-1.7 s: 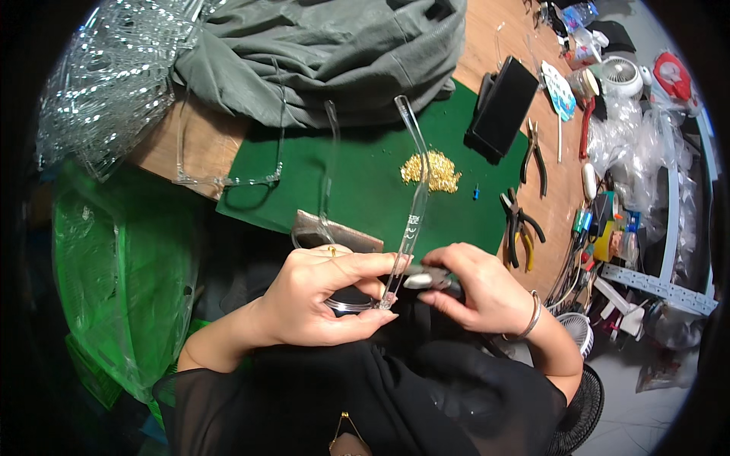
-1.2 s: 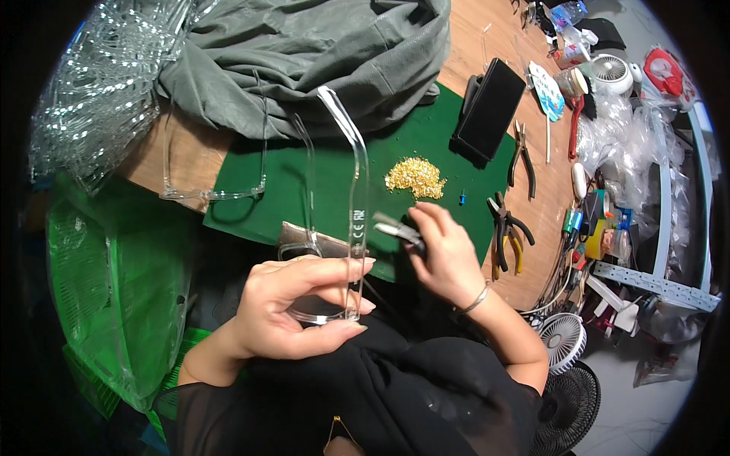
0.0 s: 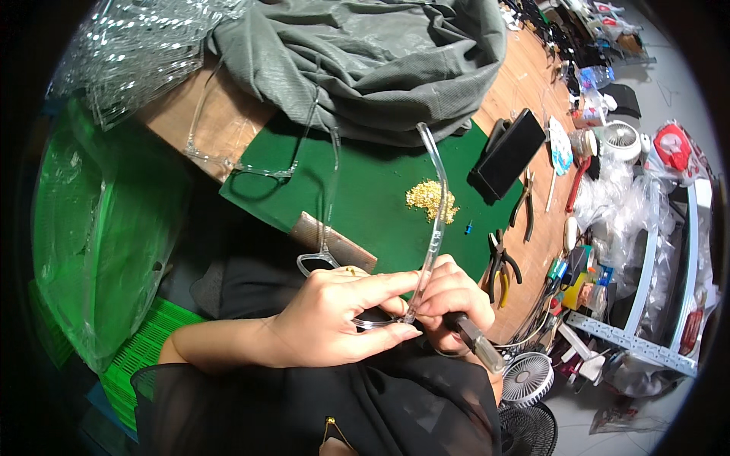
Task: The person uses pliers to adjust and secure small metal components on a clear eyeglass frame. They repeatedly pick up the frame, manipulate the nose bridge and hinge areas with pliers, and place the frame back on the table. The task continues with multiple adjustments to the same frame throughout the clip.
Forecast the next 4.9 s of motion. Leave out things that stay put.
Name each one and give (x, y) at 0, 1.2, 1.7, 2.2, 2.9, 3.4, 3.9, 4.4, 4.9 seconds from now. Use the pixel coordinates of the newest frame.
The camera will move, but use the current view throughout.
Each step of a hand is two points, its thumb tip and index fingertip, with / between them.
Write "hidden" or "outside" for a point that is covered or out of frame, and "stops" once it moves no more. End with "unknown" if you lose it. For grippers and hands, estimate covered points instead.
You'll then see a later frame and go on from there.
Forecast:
clear eyeglass frame: (365, 279) (367, 282) (355, 282) (358, 264) (400, 235) (400, 244) (399, 256) (281, 256) (259, 155)
black-handled pliers with white jaws: (468, 332) (431, 315) (415, 323) (418, 302) (453, 255) (431, 270) (427, 278) (417, 307) (410, 290)
left hand: (399, 331)/(413, 272) (384, 340)/(411, 288) (373, 332)/(399, 306) (372, 321)/(400, 276) (386, 295)/(411, 222) (392, 282)/(411, 213) (372, 260)/(412, 204) (320, 303)/(311, 246) (305, 173)/(303, 115)
right hand: (409, 312)/(422, 306) (420, 318)/(420, 295) (415, 325)/(419, 303) (401, 313)/(415, 284) (426, 265)/(427, 246) (405, 272)/(414, 259) (402, 275)/(414, 263) (391, 292)/(406, 282) (390, 274)/(415, 263)

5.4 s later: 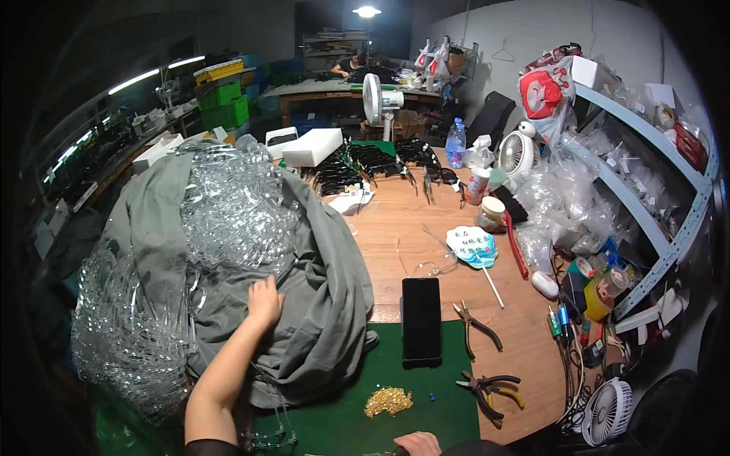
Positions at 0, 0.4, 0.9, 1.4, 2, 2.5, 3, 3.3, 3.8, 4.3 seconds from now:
clear eyeglass frame: hidden hidden (306, 342) (321, 433) outside outside outside outside outside outside
black-handled pliers with white jaws: (399, 451) (395, 455) (398, 452) (412, 436) (414, 425) (404, 418) (400, 423) (423, 402) outside outside
left hand: (281, 297)/(271, 284) (280, 294)/(275, 294) (275, 337)/(284, 341) outside/(337, 440) outside outside/(336, 452) outside/(338, 450) outside/(340, 446) outside/(362, 448) outside
right hand: (386, 455)/(394, 440) (388, 453)/(396, 439) (388, 449)/(397, 438) (401, 439)/(407, 432) (420, 432)/(413, 420) (410, 428)/(406, 419) (406, 429)/(402, 421) (415, 419)/(415, 414) outside outside

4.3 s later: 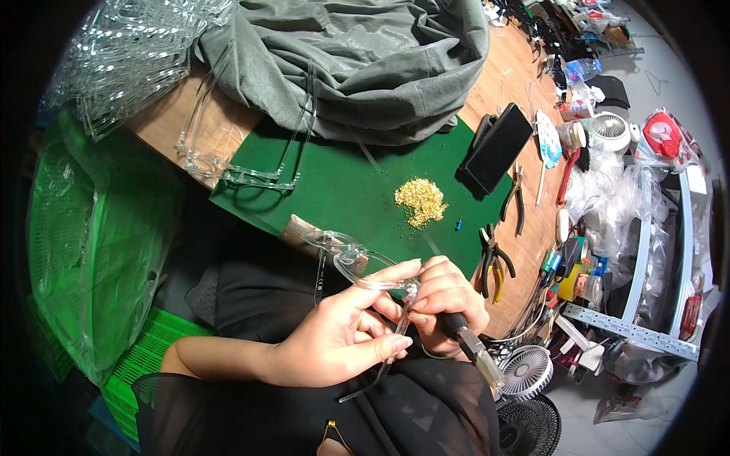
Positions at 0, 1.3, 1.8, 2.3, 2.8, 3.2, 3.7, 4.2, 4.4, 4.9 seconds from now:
clear eyeglass frame: (358, 262) (353, 269) (352, 272) (350, 272) (346, 272) (352, 272) (358, 272) (355, 273) (350, 280) (338, 240)
black-handled pliers with white jaws: (468, 340) (428, 307) (444, 275) (453, 280) (445, 294) (422, 334) (419, 329) (418, 324) (412, 313) (412, 236)
left hand: (401, 347)/(407, 267) (385, 338)/(393, 264) (393, 343)/(399, 269) (397, 343)/(401, 269) (385, 342)/(392, 266) (387, 339)/(393, 265) (388, 341)/(396, 270) (394, 333)/(395, 262) (379, 343)/(387, 271) (374, 331)/(386, 281)
right hand: (399, 312)/(416, 305) (401, 329)/(396, 319) (401, 304)/(391, 301) (405, 308)/(397, 302) (411, 315)/(401, 299) (403, 357)/(401, 340) (398, 348)/(426, 345) (408, 353)/(400, 349) (405, 341)/(410, 322) (409, 248)/(416, 235)

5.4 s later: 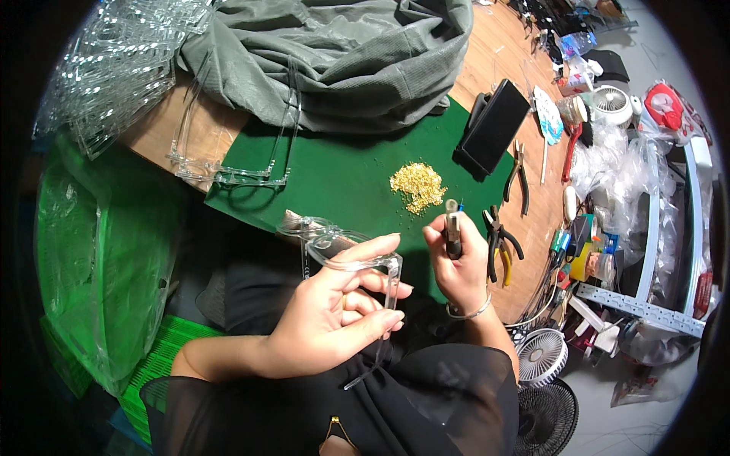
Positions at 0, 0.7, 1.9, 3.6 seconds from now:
clear eyeglass frame: (338, 249) (340, 248) (349, 263) (357, 259)
black-handled pliers with white jaws: (453, 231) (414, 226) (469, 328) (473, 324)
left hand: (390, 318)/(384, 233) (391, 323)/(389, 238) (403, 345)/(409, 264) (396, 347)/(410, 269)
right hand: (424, 234)/(435, 227) (412, 237)/(418, 226) (404, 310)/(415, 299) (403, 317)/(416, 303)

